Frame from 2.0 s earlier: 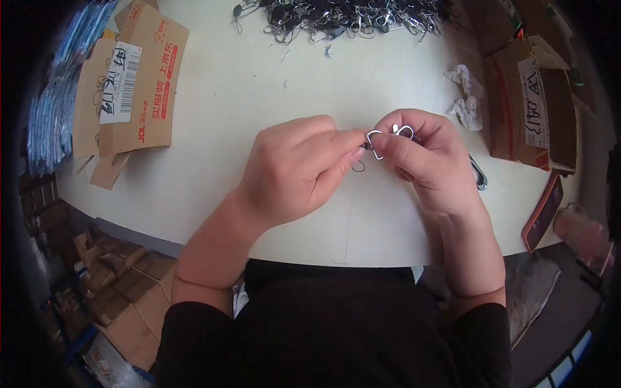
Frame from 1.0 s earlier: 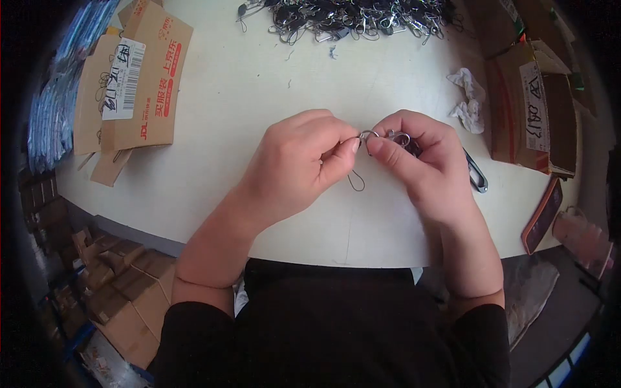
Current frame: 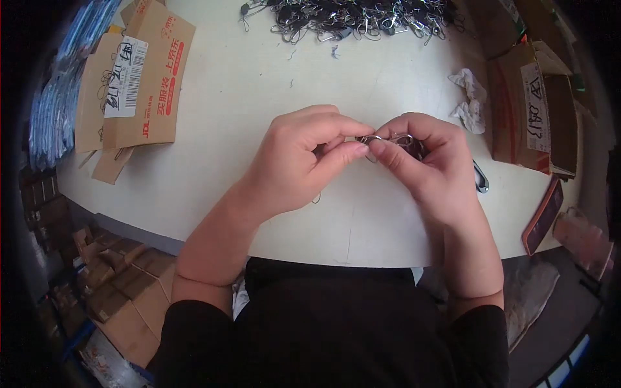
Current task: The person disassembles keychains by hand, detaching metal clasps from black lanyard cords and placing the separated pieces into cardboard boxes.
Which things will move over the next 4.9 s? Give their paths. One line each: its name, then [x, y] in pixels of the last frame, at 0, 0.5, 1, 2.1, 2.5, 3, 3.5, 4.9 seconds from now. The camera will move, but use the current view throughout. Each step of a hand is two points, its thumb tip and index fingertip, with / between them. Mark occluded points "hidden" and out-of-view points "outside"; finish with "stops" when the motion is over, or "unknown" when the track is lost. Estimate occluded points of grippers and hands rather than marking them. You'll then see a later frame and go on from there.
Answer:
bunch of black lanyard cords: [335, 147] [340, 147] [333, 147] [323, 122] [309, 120] [245, 68] [229, 45] [312, 140]
bunch of silver metal clasps: [404, 144] [406, 140] [406, 145] [426, 141] [427, 142] [432, 144] [441, 150] [408, 151]
black lanyard keychain with clasp: [244, 10] [244, 10] [244, 10] [244, 10] [244, 10] [244, 10] [243, 8] [358, 135]
left hand: [355, 149]/[368, 132] [358, 153]/[360, 140] [362, 141]/[357, 135] [308, 86]/[325, 89] [298, 71]/[317, 91] [253, 22]/[259, 23] [247, 15]/[236, 15] [343, 135]/[355, 123]
right hand: [377, 145]/[378, 146] [377, 143]/[378, 144] [377, 146]/[380, 139] [426, 134]/[420, 140] [439, 94]/[420, 102] [436, 104]/[416, 97] [430, 112]/[418, 114] [369, 150]/[370, 142]

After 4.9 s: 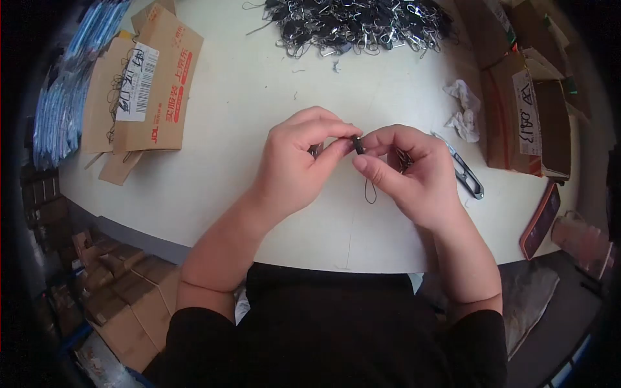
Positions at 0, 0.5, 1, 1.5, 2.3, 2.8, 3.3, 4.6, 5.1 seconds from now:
bunch of black lanyard cords: [314, 149] [309, 151] [307, 150] [310, 149] [309, 188] [308, 147] [311, 150] [307, 154] [311, 156]
black lanyard keychain with clasp: [357, 145] [358, 144] [362, 155] [364, 150] [343, 147] [361, 150] [367, 141] [363, 144] [363, 147]
left hand: [343, 144]/[354, 133] [344, 145]/[351, 136] [345, 146]/[355, 137] [347, 145]/[353, 131] [332, 136]/[347, 129] [349, 143]/[349, 133] [350, 154]/[351, 138] [347, 152]/[348, 132] [349, 156]/[351, 147]
right hand: [367, 158]/[368, 151] [378, 144]/[367, 151] [370, 169]/[360, 144] [373, 151]/[372, 144] [383, 149]/[376, 133] [364, 159]/[363, 143] [375, 142]/[367, 145] [374, 159]/[362, 143] [374, 151]/[367, 151]

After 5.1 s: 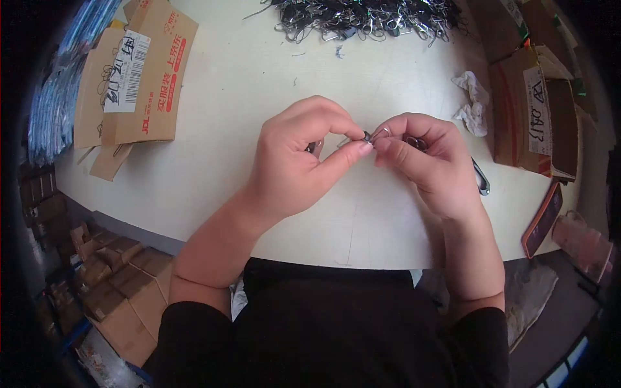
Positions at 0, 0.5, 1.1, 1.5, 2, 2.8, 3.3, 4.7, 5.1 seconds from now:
bunch of black lanyard cords: [312, 147] hidden hidden hidden hidden hidden hidden [318, 146] [325, 145]
black lanyard keychain with clasp: [370, 138] [369, 139] [371, 136] [371, 139] [370, 138] [373, 144] [365, 149] [361, 138] [366, 136]

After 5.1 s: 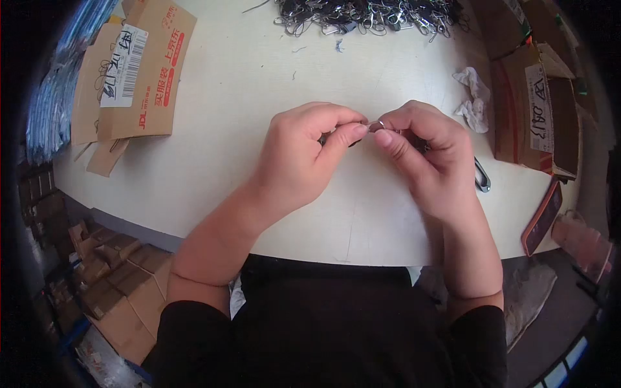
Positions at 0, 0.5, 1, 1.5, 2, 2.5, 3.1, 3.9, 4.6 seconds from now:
bunch of black lanyard cords: [324, 139] [321, 139] [298, 125] [300, 123] [213, 120] hidden hidden hidden hidden
bunch of silver metal clasps: [420, 144] [419, 139] [505, 130] hidden hidden hidden hidden hidden hidden
black lanyard cord: hidden hidden hidden hidden hidden hidden hidden outside [318, 97]
left hand: [358, 129]/[359, 122] [360, 138]/[361, 121] [296, 81]/[305, 91] [296, 82]/[309, 90] [190, 40]/[210, 62] unknown
right hand: [378, 135]/[382, 132] [382, 131]/[381, 130] [520, 96]/[509, 109] unknown

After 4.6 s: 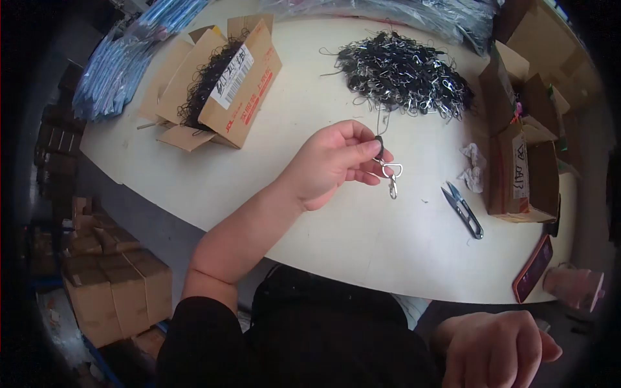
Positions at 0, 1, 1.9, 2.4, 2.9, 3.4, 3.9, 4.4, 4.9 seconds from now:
black lanyard cord: [378, 146] [390, 166] hidden hidden [386, 177] [390, 180] [397, 184] [398, 182] [391, 178]
silver metal clasp: [392, 178] [402, 182] [397, 177] [391, 182] [404, 183] [409, 181] [408, 181] [408, 180] [400, 181]
left hand: [373, 143]/[376, 142] [385, 161]/[387, 153] [380, 179]/[390, 155] [376, 179]/[384, 158] [383, 179]/[392, 170] [388, 184]/[393, 178] [386, 184]/[396, 178] [384, 183]/[392, 180] [380, 176]/[387, 173]
right hand: [568, 348]/outside [392, 190]/[396, 176] [406, 195]/[409, 186] [400, 200]/[403, 186] [399, 190]/[398, 187] [405, 185]/[403, 185] [405, 185]/[399, 186] [404, 185]/[400, 187] [398, 187]/[401, 186]

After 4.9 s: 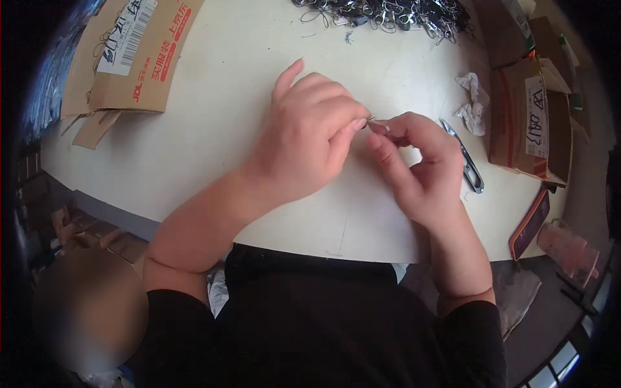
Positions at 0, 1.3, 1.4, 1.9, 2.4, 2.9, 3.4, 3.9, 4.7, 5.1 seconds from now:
black lanyard cord: [365, 122] hidden hidden [372, 126] [341, 115] [305, 105] [264, 95] hidden hidden hidden
silver metal clasp: [379, 126] [402, 126] [398, 127] [400, 119] [394, 123] [387, 127] [413, 127] hidden hidden hidden
left hand: [348, 121]/[357, 115] [373, 140]/[364, 145] [372, 131]/[363, 137] [373, 142]/[376, 144] [360, 121]/[358, 117] [361, 120]/[361, 120] [256, 49]/[282, 52] [215, 268]/[220, 277] [236, 300]/[245, 290] [251, 325]/[243, 303]
right hand: [376, 137]/[381, 134] [411, 130]/[394, 127] [408, 130]/[389, 129] [423, 119]/[400, 116] [387, 131]/[381, 122] [385, 134]/[378, 129] [426, 110]/[408, 105] [353, 173]/[346, 164] [258, 320]/[254, 318] [258, 324]/[236, 311]

